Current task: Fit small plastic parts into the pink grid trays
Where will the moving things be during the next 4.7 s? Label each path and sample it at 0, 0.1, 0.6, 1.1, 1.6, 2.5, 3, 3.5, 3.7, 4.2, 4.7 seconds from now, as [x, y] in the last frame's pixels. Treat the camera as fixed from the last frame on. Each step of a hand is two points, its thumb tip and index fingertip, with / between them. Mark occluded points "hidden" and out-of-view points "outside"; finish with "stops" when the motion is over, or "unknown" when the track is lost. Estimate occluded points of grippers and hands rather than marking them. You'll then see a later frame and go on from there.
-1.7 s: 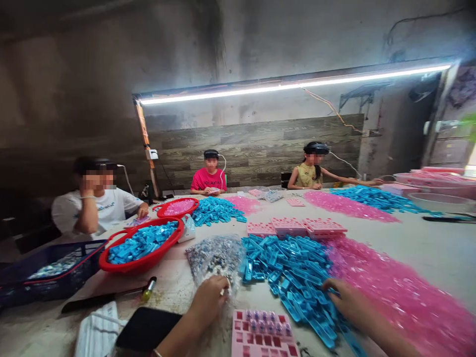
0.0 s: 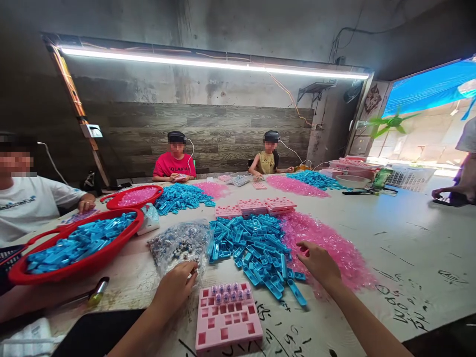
left hand: [193, 273]/[198, 270] [193, 273]/[198, 270] [193, 275]/[198, 272] [193, 275]/[199, 273] [193, 276]/[199, 274] [193, 276]/[197, 273] [201, 270]/[205, 263] [211, 295]/[216, 295] [212, 297]/[216, 296] [211, 300]/[217, 299] [212, 296]/[222, 282]
right hand: [299, 252]/[296, 246] [298, 251]/[296, 246] [295, 251]/[293, 247] [292, 251]/[290, 249] [291, 251]/[288, 249] [283, 250]/[281, 248] [256, 293]/[247, 288] [256, 307]/[245, 302] [256, 302]/[241, 299] [248, 307]/[241, 308] [238, 288]/[226, 283]

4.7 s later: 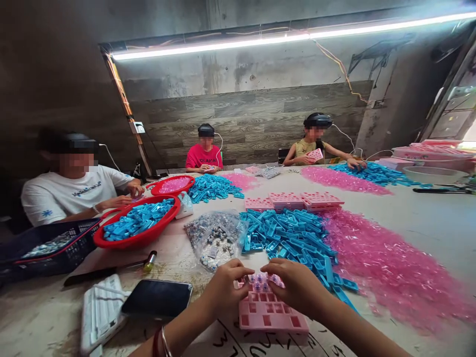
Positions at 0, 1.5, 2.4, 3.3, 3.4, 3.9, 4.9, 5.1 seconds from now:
left hand: [246, 284]/[256, 274] [249, 289]/[256, 292] [251, 289]/[255, 291] [248, 289]/[248, 289] [247, 290]/[249, 289] [248, 289]/[252, 293] [252, 291]/[247, 298] [252, 289]/[249, 298]
right hand: [273, 282]/[260, 275] [278, 284]/[264, 280] [278, 285]/[265, 278] [253, 289]/[250, 286] [253, 289]/[251, 288] [253, 290]/[251, 292] [257, 289]/[254, 299] [257, 288]/[250, 297]

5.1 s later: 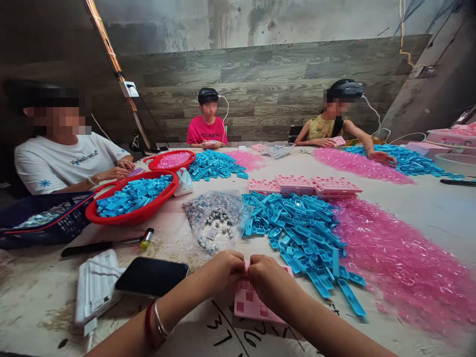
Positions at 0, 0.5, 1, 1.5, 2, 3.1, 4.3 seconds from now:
left hand: [250, 276]/[246, 284] [230, 243]/[236, 245] [212, 250]/[221, 250] [230, 241]/[228, 233] [235, 274]/[245, 272] [237, 273]/[243, 275] [241, 274]/[241, 273]
right hand: [255, 274]/[247, 281] [277, 263]/[268, 259] [390, 270]/[376, 260] [376, 286]/[367, 283] [330, 271]/[323, 268] [277, 275]/[271, 278] [242, 275]/[242, 281]

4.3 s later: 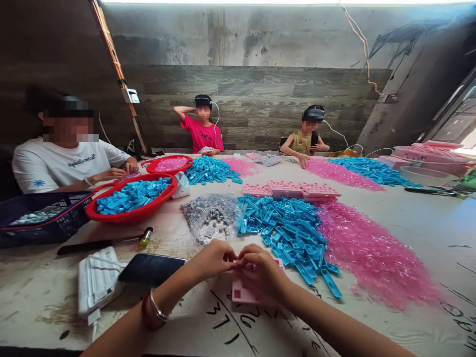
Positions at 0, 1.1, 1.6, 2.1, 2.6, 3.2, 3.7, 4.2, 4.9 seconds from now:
left hand: [238, 266]/[238, 266] [228, 257]/[232, 261] unknown
right hand: [239, 268]/[238, 272] [242, 268]/[236, 273] [279, 253]/[271, 253] [307, 247]/[298, 244] [347, 258]/[340, 250] [357, 266]/[337, 248] [347, 260]/[336, 251] [346, 260]/[340, 258] [339, 247]/[330, 243]

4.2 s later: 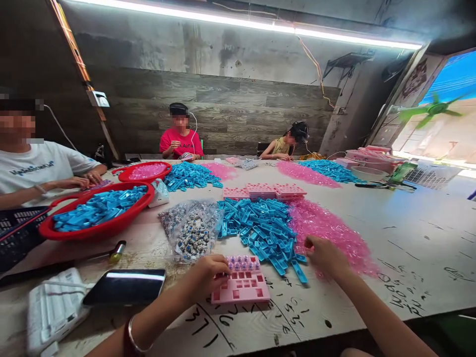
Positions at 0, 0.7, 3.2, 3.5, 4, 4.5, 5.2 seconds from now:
left hand: [225, 277]/[233, 282] [226, 272]/[231, 279] [228, 280]/[236, 274] [224, 286]/[231, 257] [228, 281]/[230, 273] [225, 282]/[230, 270] [231, 279]/[229, 275]
right hand: [311, 250]/[307, 249] [305, 239]/[298, 237] [227, 265]/[225, 258] [244, 266]/[235, 262] [240, 277]/[231, 277] [238, 276]/[229, 277] [231, 279]/[223, 283]

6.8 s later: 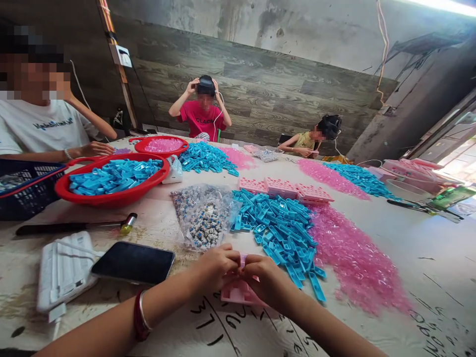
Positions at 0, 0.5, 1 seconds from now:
left hand: [240, 274]/[238, 281] [240, 272]/[234, 274] [207, 229]/[212, 231]
right hand: [244, 273]/[241, 288] [248, 271]/[240, 283] [288, 261]/[280, 257]

